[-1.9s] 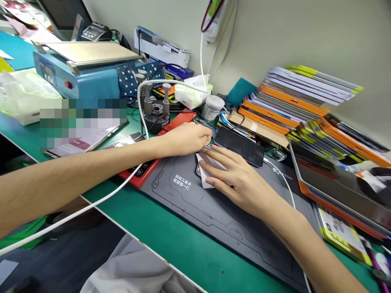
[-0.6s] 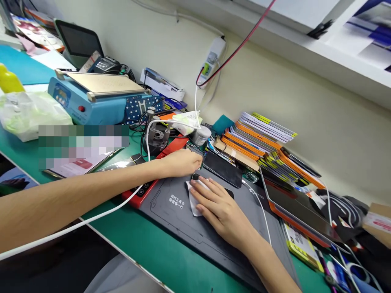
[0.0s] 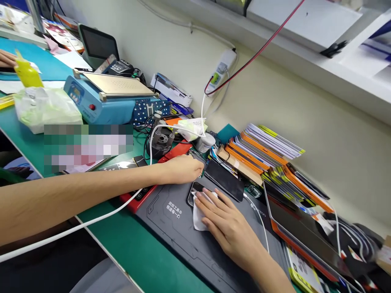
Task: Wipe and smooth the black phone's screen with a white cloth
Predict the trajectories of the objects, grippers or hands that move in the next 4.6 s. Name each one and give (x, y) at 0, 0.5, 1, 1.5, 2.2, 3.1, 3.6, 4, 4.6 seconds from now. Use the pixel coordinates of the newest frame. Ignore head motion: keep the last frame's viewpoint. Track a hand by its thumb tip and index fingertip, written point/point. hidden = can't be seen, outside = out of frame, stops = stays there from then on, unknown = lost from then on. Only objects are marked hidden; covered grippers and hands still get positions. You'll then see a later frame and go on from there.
white cloth: (202, 212) (207, 199) (193, 192) (192, 193) (240, 225) (254, 219) stops
left hand: (197, 169)/(194, 176) (198, 169)/(195, 176) (197, 169)/(194, 177) (198, 169)/(196, 178) (197, 193)/(194, 185) (195, 202)/(205, 192) (194, 203)/(202, 192) stops
right hand: (202, 216)/(190, 197) (206, 201)/(196, 185) (197, 201)/(191, 184) (192, 207)/(191, 184) (239, 223)/(229, 210) (236, 232)/(228, 221) (237, 236)/(229, 223) (238, 236)/(230, 225) (238, 242)/(225, 226)

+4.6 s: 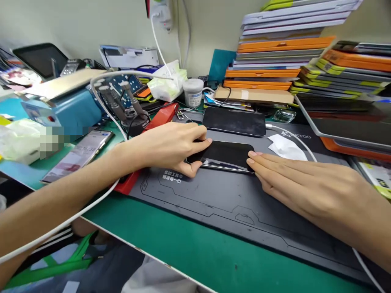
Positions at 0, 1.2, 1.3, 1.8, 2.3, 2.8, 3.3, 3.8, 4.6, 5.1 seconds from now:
clear glass screen protector: (222, 156) (222, 156) (222, 156) (219, 156) (223, 152) (234, 138) (227, 144) (224, 153) stops
left hand: (198, 158)/(205, 144) (197, 158)/(199, 146) (197, 157)/(199, 146) (200, 159)/(200, 146) (202, 150)/(203, 146) (210, 137)/(214, 143) (200, 154)/(210, 140) (198, 167)/(208, 142) (200, 165)/(210, 143) (202, 166)/(209, 145)
right hand: (270, 182)/(246, 170) (255, 171)/(249, 160) (255, 171)/(249, 160) (254, 168)/(247, 159) (263, 164)/(254, 155) (273, 149)/(263, 133) (258, 155)/(254, 136) (255, 163)/(252, 135) (253, 167)/(251, 136) (252, 168)/(249, 140)

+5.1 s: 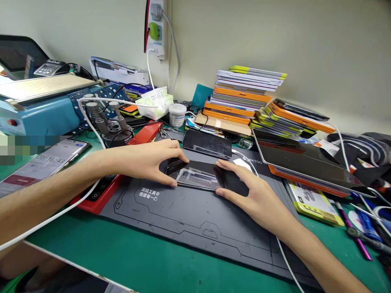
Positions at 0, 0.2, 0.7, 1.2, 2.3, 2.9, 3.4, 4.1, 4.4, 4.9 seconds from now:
white cloth: (242, 165) (242, 165) (242, 165) (242, 165) (242, 165) (242, 165) (246, 172) (231, 177) (223, 170) (222, 170)
left hand: (178, 183)/(185, 163) (178, 184)/(187, 163) (178, 185)/(189, 163) (178, 184)/(189, 165) (176, 183)/(188, 165) (180, 186)/(193, 157) stops
right hand: (217, 187)/(217, 162) (218, 187)/(218, 162) (219, 187)/(217, 164) (218, 189)/(218, 172) (235, 178)/(223, 180) (234, 180)/(225, 182) (249, 169)/(246, 165) (236, 178)/(229, 175) (227, 181)/(220, 176) (230, 184)/(218, 177)

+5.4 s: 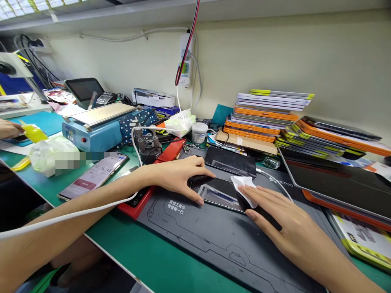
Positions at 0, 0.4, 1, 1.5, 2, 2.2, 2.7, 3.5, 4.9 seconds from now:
white cloth: (244, 189) (246, 190) (250, 192) (260, 195) (253, 190) (252, 192) (250, 193) (247, 193) (247, 186)
left hand: (202, 206)/(215, 177) (201, 203)/(217, 177) (201, 205)/(216, 179) (200, 206)/(217, 185) (202, 202)/(216, 187) (202, 200)/(216, 187) (201, 200)/(215, 188) (200, 200)/(214, 190) (202, 203)/(216, 180)
right hand: (250, 211)/(240, 187) (251, 215)/(241, 190) (252, 214)/(243, 190) (258, 218)/(247, 197) (252, 215)/(243, 189) (258, 213)/(245, 195) (257, 212)/(243, 197) (257, 211)/(244, 199) (247, 217)/(238, 192)

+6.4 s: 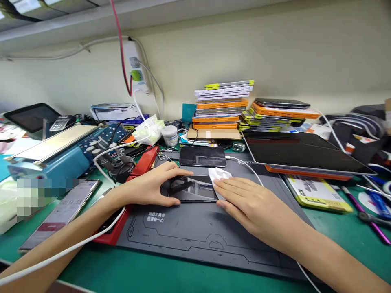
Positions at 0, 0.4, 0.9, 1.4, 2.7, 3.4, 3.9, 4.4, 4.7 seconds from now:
white cloth: (219, 178) (214, 179) (215, 176) (217, 176) (219, 183) (214, 180) (212, 186) (202, 187) (207, 184)
left hand: (180, 201)/(194, 173) (180, 203)/(193, 165) (181, 202)/(194, 165) (181, 202)/(195, 167) (181, 208)/(193, 165) (179, 209)/(193, 166) (179, 208)/(192, 168) stops
right hand: (223, 201)/(213, 187) (220, 203)/(209, 186) (217, 208)/(208, 183) (218, 209)/(209, 183) (223, 200)/(210, 189) (214, 203)/(206, 190) (212, 207)/(204, 193) (204, 214)/(196, 192) (211, 207)/(201, 191)

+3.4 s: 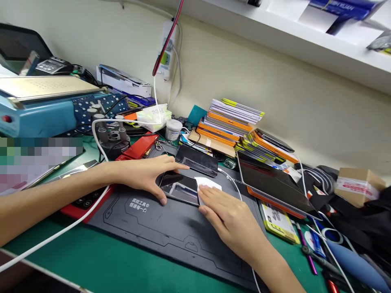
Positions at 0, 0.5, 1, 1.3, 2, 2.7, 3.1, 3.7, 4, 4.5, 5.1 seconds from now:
white cloth: (207, 187) (204, 192) (195, 190) (200, 189) (189, 184) (180, 176) (186, 180) (176, 176) (180, 179) (179, 178) (192, 190)
left hand: (165, 204)/(189, 167) (165, 203)/(189, 169) (164, 202)/(187, 170) (166, 203)/(187, 169) (170, 157)/(182, 161) (173, 155)/(183, 162) (173, 151)/(182, 163) (173, 142)/(183, 159) stops
right hand: (202, 208)/(195, 194) (199, 212)/(193, 196) (190, 216)/(186, 193) (198, 211)/(191, 193) (190, 206)/(180, 186) (174, 195)/(170, 177) (179, 210)/(175, 187) (168, 201)/(165, 180) (177, 206)/(168, 184) (181, 204)/(171, 186) (196, 216)/(181, 195)

